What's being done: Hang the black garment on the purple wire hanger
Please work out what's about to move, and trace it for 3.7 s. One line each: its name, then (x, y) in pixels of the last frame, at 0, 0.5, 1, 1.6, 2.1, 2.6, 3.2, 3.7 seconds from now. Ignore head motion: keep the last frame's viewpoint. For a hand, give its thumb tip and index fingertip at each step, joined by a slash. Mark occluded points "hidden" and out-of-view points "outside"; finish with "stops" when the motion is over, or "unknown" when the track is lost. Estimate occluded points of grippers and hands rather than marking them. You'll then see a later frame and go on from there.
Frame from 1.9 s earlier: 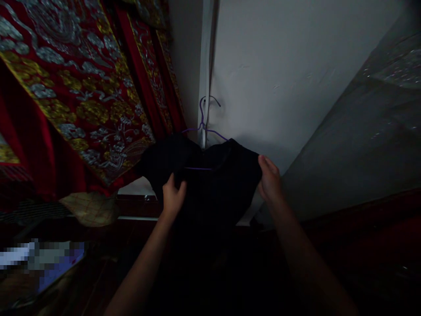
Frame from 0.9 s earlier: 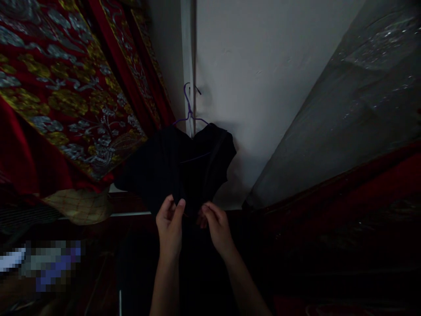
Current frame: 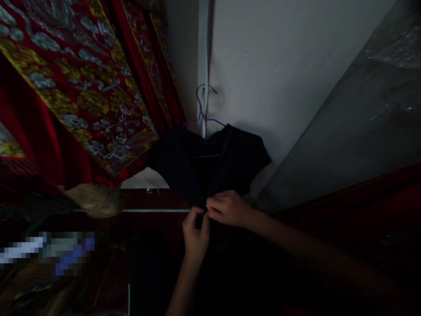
black garment: (205, 184) (204, 184) (208, 182) (203, 176) (208, 193) (202, 228) (208, 237) (199, 211)
left hand: (208, 213)/(207, 216) (218, 218)/(217, 225) (208, 135)/(208, 127) (171, 116)/(173, 123) (167, 192)/(169, 196) (195, 198)/(196, 199) (188, 220)/(190, 217) (180, 217)/(175, 224)
right hand: (208, 210)/(212, 216) (211, 141)/(217, 142) (215, 132)/(214, 141) (211, 164)/(209, 170) (210, 210)/(210, 219) (211, 207)/(197, 209) (202, 202)/(197, 204) (212, 155)/(209, 152)

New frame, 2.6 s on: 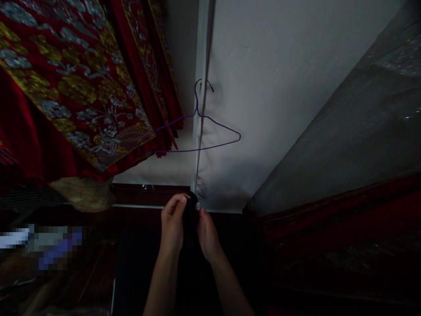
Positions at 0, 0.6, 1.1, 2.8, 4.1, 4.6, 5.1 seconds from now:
black garment: (190, 228) (196, 238) (189, 210) (198, 185) (209, 175) (180, 202) (191, 203)
purple wire hanger: (197, 127) (197, 127) (197, 127) (197, 127) (188, 109) (176, 160) (198, 170)
left hand: (185, 198)/(187, 199) (177, 220)/(179, 216) (168, 216)/(163, 223) (162, 129)/(154, 140) (162, 124)/(160, 123) (195, 146)/(195, 156) (207, 164)/(213, 150)
right hand: (201, 208)/(187, 208) (191, 202)/(186, 205) (207, 154)/(205, 151) (240, 140)/(241, 138) (264, 110)/(249, 119) (191, 178)/(190, 155) unknown

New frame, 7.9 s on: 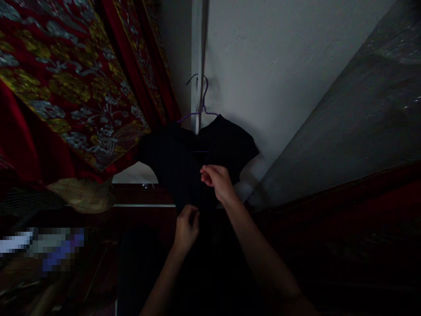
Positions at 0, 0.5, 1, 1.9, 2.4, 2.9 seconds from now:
black garment: (194, 180) (194, 170) (192, 170) (204, 223) (205, 220) (205, 203)
left hand: (198, 212)/(200, 214) (199, 181)/(201, 168) (175, 118)/(174, 119) (196, 195)/(198, 195) (196, 195)/(205, 194) unknown
right hand: (204, 165)/(201, 171) (207, 134)/(205, 142) (199, 158)/(199, 166) (210, 197)/(205, 200) (199, 191)/(201, 192) (215, 151)/(210, 149)

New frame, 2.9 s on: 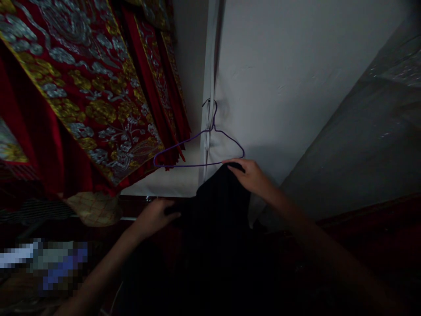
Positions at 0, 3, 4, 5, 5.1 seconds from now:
black garment: (216, 224) (208, 196) (181, 227) (210, 188) (211, 192)
purple wire hanger: (209, 142) (214, 132) (169, 165) (208, 109) (215, 112)

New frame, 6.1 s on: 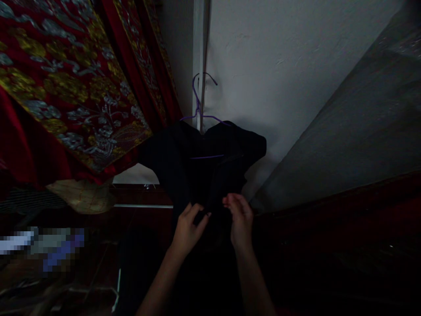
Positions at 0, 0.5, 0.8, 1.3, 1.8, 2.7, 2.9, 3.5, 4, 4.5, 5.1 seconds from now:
black garment: (205, 188) (203, 187) (204, 188) (204, 188) (200, 185) (199, 186) (191, 179) (193, 206) (195, 243) (201, 220) (204, 206)
left hand: (206, 213)/(205, 214) (199, 216)/(197, 208) (202, 219)/(205, 213) (201, 217)/(204, 214) (209, 215)/(211, 216) (188, 131)/(191, 133) (107, 140)/(111, 142) (152, 193)/(156, 192) (200, 200)/(202, 199) (179, 205)/(181, 207) (158, 190)/(152, 196)
right hand: (230, 194)/(229, 195) (203, 212)/(204, 215) (207, 212)/(207, 221) (204, 214)/(204, 222) (210, 161)/(206, 168) (204, 155)/(205, 165) (201, 183)/(202, 192) (203, 209)/(204, 220) (191, 212)/(186, 203) (206, 161)/(198, 159) (225, 156)/(233, 165)

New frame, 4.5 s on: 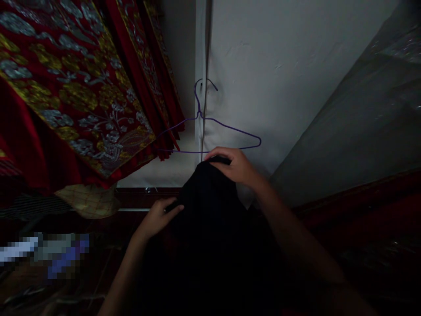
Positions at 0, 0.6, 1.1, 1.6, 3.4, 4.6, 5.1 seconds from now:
black garment: (207, 221) (209, 207) (203, 200) (214, 191) (210, 185) (198, 226) (210, 184)
purple wire hanger: (201, 129) (201, 129) (213, 131) (201, 126) (199, 124) (195, 184) (233, 113)
left hand: (185, 207)/(186, 210) (163, 192)/(157, 199) (178, 144)/(180, 136) (162, 137)/(166, 139) (170, 131)/(171, 135) (227, 161)/(238, 169) (160, 175)/(174, 167)
right hand: (211, 163)/(203, 161) (229, 158)/(237, 167) (228, 170)/(224, 163) (262, 143)/(264, 145) (266, 140)/(247, 148) (195, 187)/(194, 157) (234, 149)/(259, 122)

